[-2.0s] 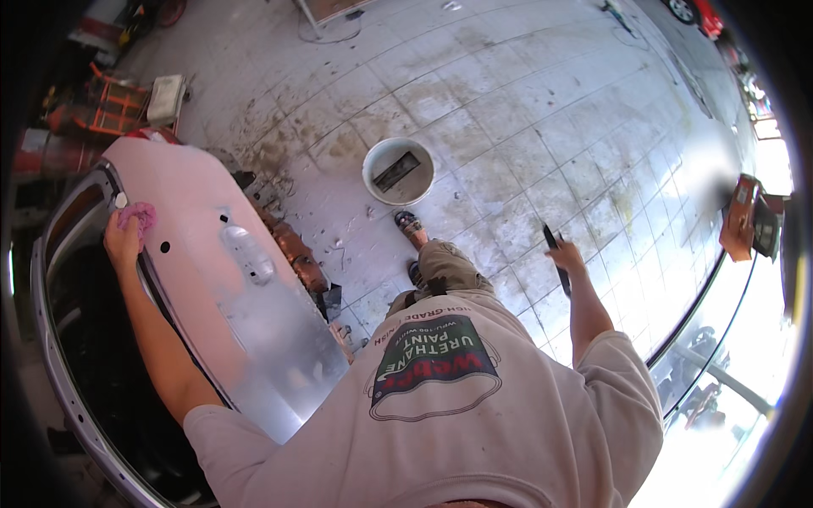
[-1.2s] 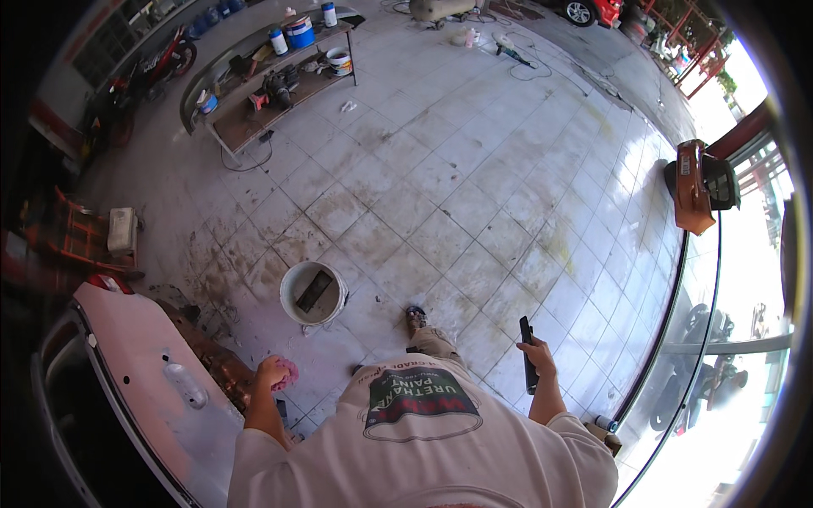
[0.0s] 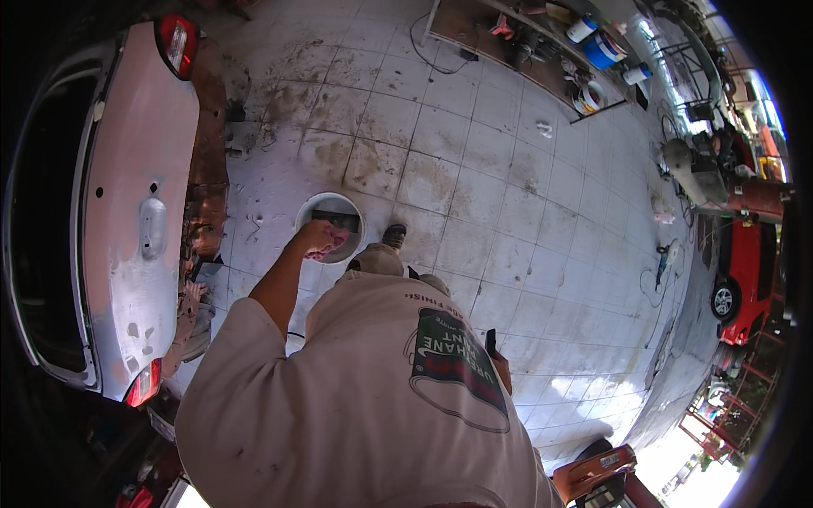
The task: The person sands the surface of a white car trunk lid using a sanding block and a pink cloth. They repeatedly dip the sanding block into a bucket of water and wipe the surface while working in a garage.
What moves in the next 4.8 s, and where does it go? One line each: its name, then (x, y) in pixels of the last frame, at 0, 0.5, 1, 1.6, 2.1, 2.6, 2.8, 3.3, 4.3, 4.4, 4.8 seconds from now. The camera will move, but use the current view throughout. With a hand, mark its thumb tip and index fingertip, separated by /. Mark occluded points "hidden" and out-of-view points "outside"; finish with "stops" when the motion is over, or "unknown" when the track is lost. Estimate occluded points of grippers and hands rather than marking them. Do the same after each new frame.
sanding block with black sandpaper: (492, 345) (548, 194) (384, 130) (359, 215) (349, 215) (367, 208) (355, 222) (284, 229) (225, 243) (264, 261) (362, 259)
pink cloth: (329, 239) (334, 236) (391, 174) (384, 227) (365, 218) hidden hidden hidden (119, 143) (128, 154) (109, 195)
left hand: (332, 244)/(333, 235) (345, 225)/(341, 214) (363, 169)/(381, 159) (352, 216)/(359, 215) (344, 216)/(354, 215) (357, 227)/(359, 230) (352, 224)/(358, 226) (281, 234)/(287, 239) (222, 253)/(224, 250) (261, 268)/(266, 268) (358, 265)/(365, 265)
right hand: (477, 356)/(483, 347) (541, 179)/(539, 179) (370, 119)/(369, 132) (235, 86)/(214, 66) unknown

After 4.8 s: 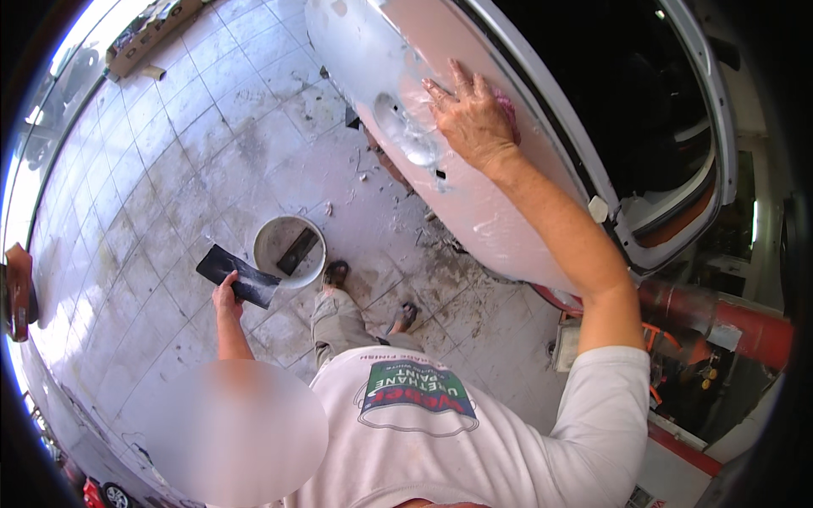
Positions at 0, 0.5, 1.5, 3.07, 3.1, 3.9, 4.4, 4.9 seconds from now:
sanding block with black sandpaper: (238, 276) (275, 365) (466, 350) (562, 330) (562, 333) (461, 332) (475, 330) (487, 320)
pink cloth: (504, 117) (526, 223) (480, 367) (568, 328) (569, 326) (616, 242) (591, 195) (554, 289)
small white soap piece: (598, 210) (598, 210) (598, 210) (598, 210) (598, 210) (598, 210) (581, 185) (543, 287)
left hand: (234, 270)/(232, 273) (273, 363)/(265, 364) (472, 352)/(467, 327) (575, 353)/(569, 316) (575, 360)/(570, 319) (466, 330)/(461, 323) (480, 329)/(476, 321) (480, 328)/(490, 302)
right hand: (444, 116)/(435, 98) (497, 252)/(498, 245) (468, 361)/(463, 315) (561, 332)/(564, 285) (560, 333)/(562, 289) (607, 243)/(611, 229) (580, 183)/(574, 165) (537, 284)/(526, 263)

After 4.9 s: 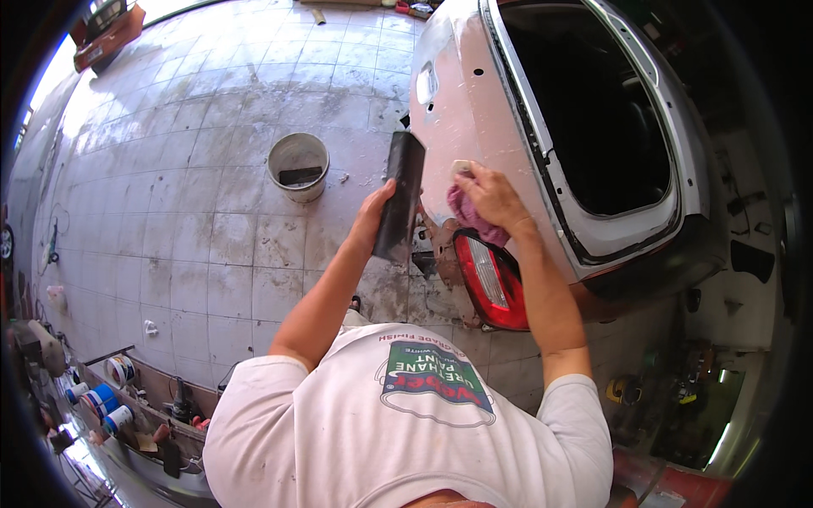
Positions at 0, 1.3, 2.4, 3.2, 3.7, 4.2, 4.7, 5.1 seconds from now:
sanding block with black sandpaper: (400, 196) (331, 230) (388, 218) (518, 245) (514, 233) (499, 222) (507, 226) (502, 215)
pink cloth: (476, 216) (535, 135) (533, 204) (588, 214) (582, 212) (573, 213) stops
small white soap piece: (461, 168) (520, 91) (529, 95) stops
left hand: (391, 181)/(412, 191) (327, 218)/(335, 223) (385, 204)/(393, 201) (528, 243)/(519, 211) (531, 219)/(511, 189) (512, 216)/(502, 184) (523, 220)/(507, 191) (522, 197)/(497, 169)
right hand: (459, 177)/(458, 171) (516, 97)/(520, 94) (523, 215)/(529, 200) (588, 233)/(586, 213) (584, 216)/(584, 208) (579, 219)/(576, 214) stops

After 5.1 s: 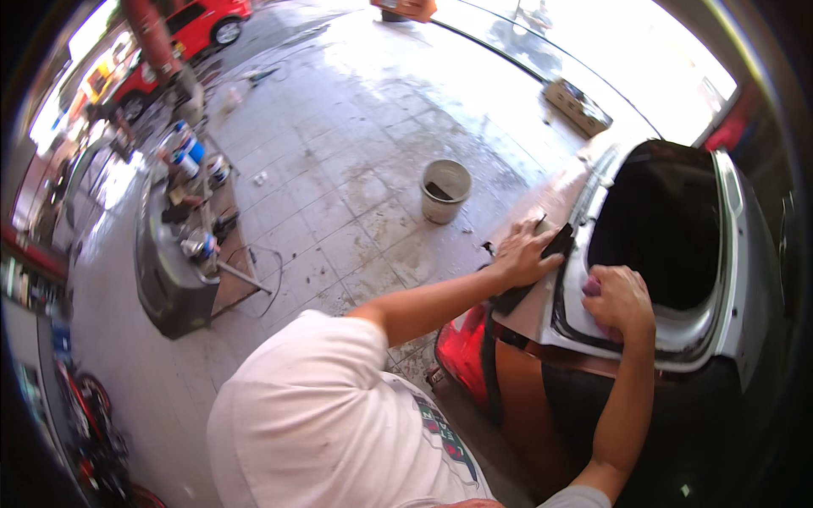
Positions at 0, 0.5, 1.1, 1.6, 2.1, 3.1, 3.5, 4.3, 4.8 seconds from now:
sanding block with black sandpaper: (531, 267) (547, 227) (551, 219) (558, 199) (537, 222) (531, 221) (533, 239) (559, 205) (575, 167)
pink cloth: (593, 288) (595, 294) (581, 295) (585, 291) (582, 279) (586, 278) (595, 307) (607, 322) (638, 294)
left hand: (557, 263)/(553, 226) (573, 218)/(562, 197) (577, 212)/(568, 193) (581, 182)/(568, 171) (563, 207)/(547, 194) (558, 207)/(544, 192) (560, 226)/(551, 205) (583, 196)/(577, 178) (594, 166)/(600, 154)
right hand: (589, 300)/(594, 289) (597, 306)/(597, 299) (585, 308)/(589, 305) (588, 304)/(591, 298) (587, 290)/(591, 296) (586, 283)/(592, 291) (597, 314)/(599, 309) (601, 327)/(607, 315) (628, 292)/(634, 275)

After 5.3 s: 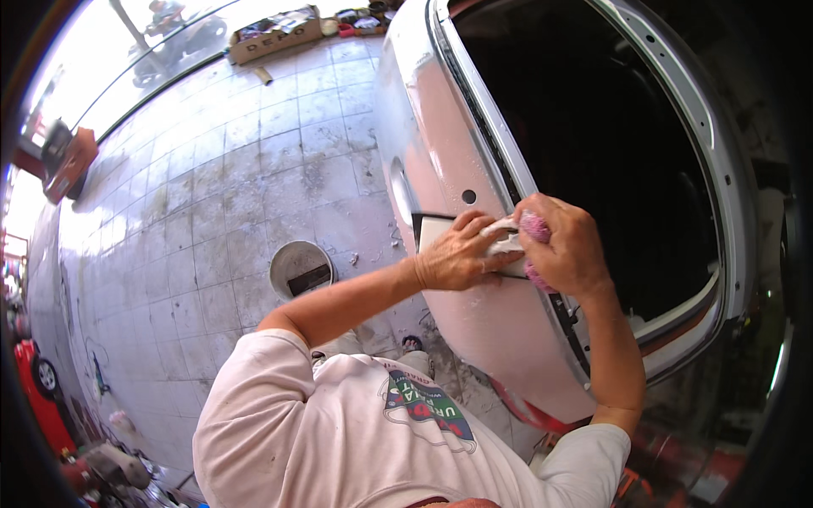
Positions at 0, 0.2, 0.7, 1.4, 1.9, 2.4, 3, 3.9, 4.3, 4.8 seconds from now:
sanding block with black sandpaper: (467, 246) (414, 109) (456, 181) (397, 56) (404, 67) (416, 93) (404, 67) (435, 145) (447, 188) (445, 182)
pink cloth: (537, 241) (613, 333) (588, 381) stops
left hand: (494, 283)/(515, 261) (434, 131)/(455, 107) (465, 234)/(487, 228) (420, 73)/(430, 52) (428, 83)/(438, 60) (435, 116)/(450, 99) (429, 82)/(438, 61) (443, 182)/(469, 167) (452, 239)/(476, 232) (458, 225)/(480, 214)
right hand: (532, 230)/(532, 219) (594, 314)/(618, 293) (583, 348)/(604, 354) (584, 342)/(606, 348) (586, 346)/(607, 351) (583, 345)/(605, 351) (582, 342)/(604, 349) (581, 349)/(603, 358) (582, 345)/(603, 353) (583, 344)/(606, 352)

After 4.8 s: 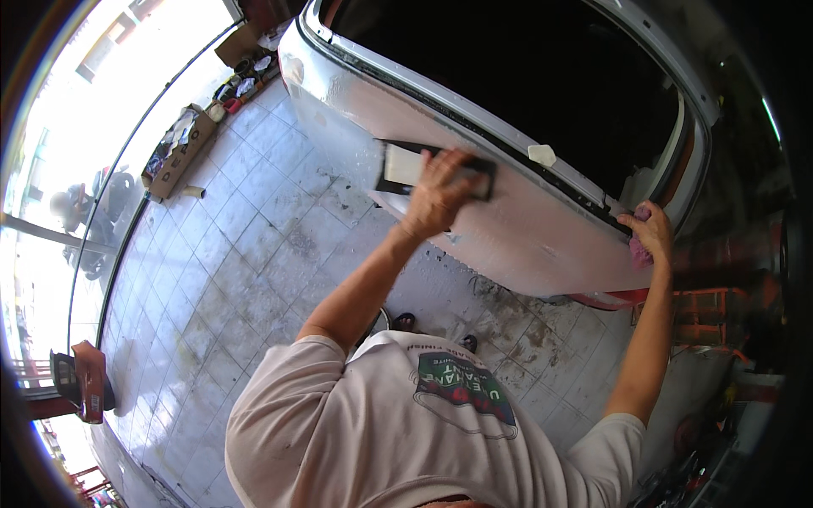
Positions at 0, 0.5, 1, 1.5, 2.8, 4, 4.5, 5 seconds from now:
sanding block with black sandpaper: (434, 173) (410, 155) (410, 157) (441, 177) (465, 192) (429, 167) (460, 184) (412, 155)
pink cloth: (640, 241) (638, 245) (637, 243) (641, 224) (649, 230) (657, 235) (658, 235) (605, 216)
left hand: (468, 200)/(480, 179) (446, 176)/(452, 152) (438, 179)/(448, 156) (459, 200)/(477, 177) (495, 208)/(508, 184) (465, 204)/(481, 187) (492, 224)/(506, 212) (441, 181)/(455, 156)
right hand: (620, 221)/(639, 214) (618, 220)/(638, 215) (614, 222)/(634, 216) (624, 217)/(638, 206) (629, 220)/(643, 207) (640, 228)/(652, 214) (640, 224)/(651, 208) (595, 214)/(608, 214)

